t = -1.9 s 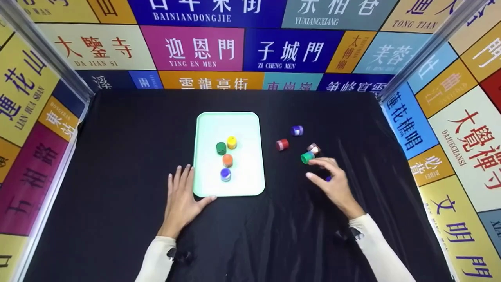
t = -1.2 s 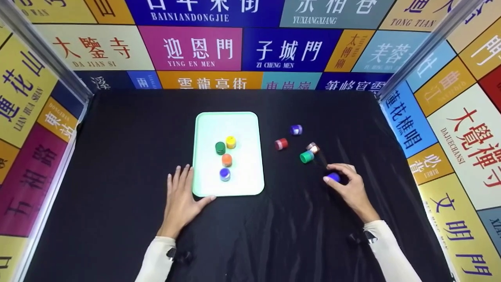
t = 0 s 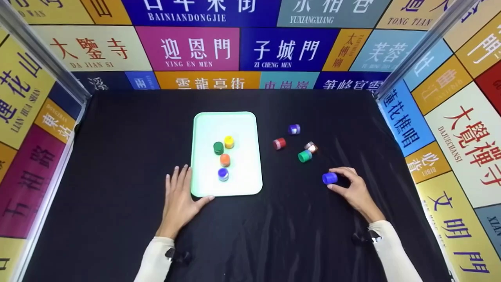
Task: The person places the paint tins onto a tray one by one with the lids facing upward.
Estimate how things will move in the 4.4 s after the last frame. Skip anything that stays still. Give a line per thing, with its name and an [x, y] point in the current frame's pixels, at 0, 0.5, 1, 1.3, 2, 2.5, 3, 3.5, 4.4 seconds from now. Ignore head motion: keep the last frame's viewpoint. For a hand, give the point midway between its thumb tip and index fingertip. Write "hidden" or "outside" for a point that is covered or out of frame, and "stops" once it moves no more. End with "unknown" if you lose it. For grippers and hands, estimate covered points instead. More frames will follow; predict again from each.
blue paint tin: [330, 179] [329, 177] [324, 174] [313, 171] [289, 170] [276, 169] [266, 169] [255, 171] [241, 175]
right hand: [334, 175] [334, 174] [328, 171] [318, 168] [294, 167] [280, 166] [271, 165] [260, 167] [244, 172]

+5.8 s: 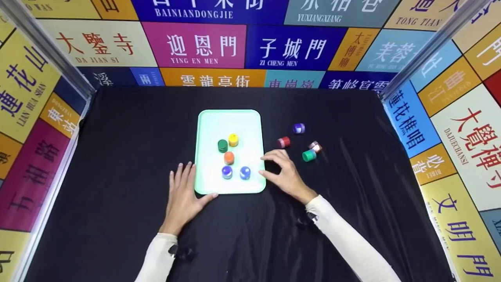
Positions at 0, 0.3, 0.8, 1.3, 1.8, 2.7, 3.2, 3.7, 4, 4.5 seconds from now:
red paint tin: [283, 142] [283, 142] [283, 142] [283, 141] [282, 139] [278, 140] [260, 141] [250, 141] stops
right hand: [265, 162] [278, 153] [288, 144] [287, 141] [285, 138] [281, 139] [263, 139] [253, 138] stops

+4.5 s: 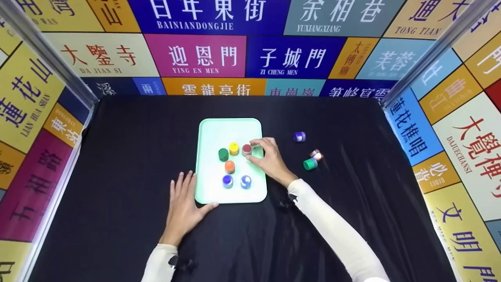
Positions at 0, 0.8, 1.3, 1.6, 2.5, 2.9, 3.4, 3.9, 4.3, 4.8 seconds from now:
emerald green paint tin: [310, 164] [310, 164] [310, 164] [310, 164] [310, 163] [310, 161] [308, 165] [307, 167] [303, 167] [292, 167]
right hand: [253, 147] [282, 149] [300, 154] [310, 157] [312, 161] [314, 159] [312, 163] [311, 165] [309, 165] [297, 163]

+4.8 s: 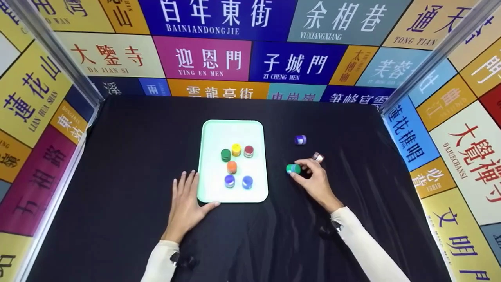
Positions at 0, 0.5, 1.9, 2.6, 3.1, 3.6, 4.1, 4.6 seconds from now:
emerald green paint tin: [293, 169] [277, 166] [247, 166] stops
right hand: [297, 165] [282, 163] [251, 161] [252, 160] [273, 158] [300, 155] [320, 152] [319, 154]

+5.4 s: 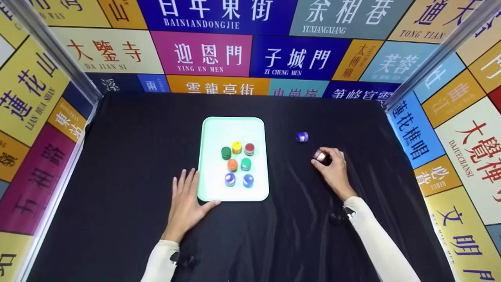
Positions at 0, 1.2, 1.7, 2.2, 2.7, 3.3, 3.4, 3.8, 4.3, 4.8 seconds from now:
brown paint tin: [319, 156] [308, 157] [288, 158] [270, 159] [261, 162] stops
right hand: [320, 152] [310, 153] [290, 156] [272, 157] [263, 159] [263, 161] [263, 160] [270, 155] [291, 150] [309, 143]

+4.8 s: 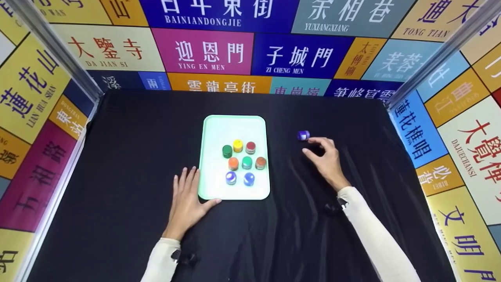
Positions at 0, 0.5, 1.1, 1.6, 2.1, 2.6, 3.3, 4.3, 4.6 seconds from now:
purple paint tin: [303, 136] [303, 136] [303, 136] [304, 136] [301, 139] [292, 145] [268, 151] [224, 162] [221, 164]
right hand: [311, 141] [315, 138] [312, 133] [310, 133] [308, 136] [298, 142] [272, 148] [229, 159] [225, 161]

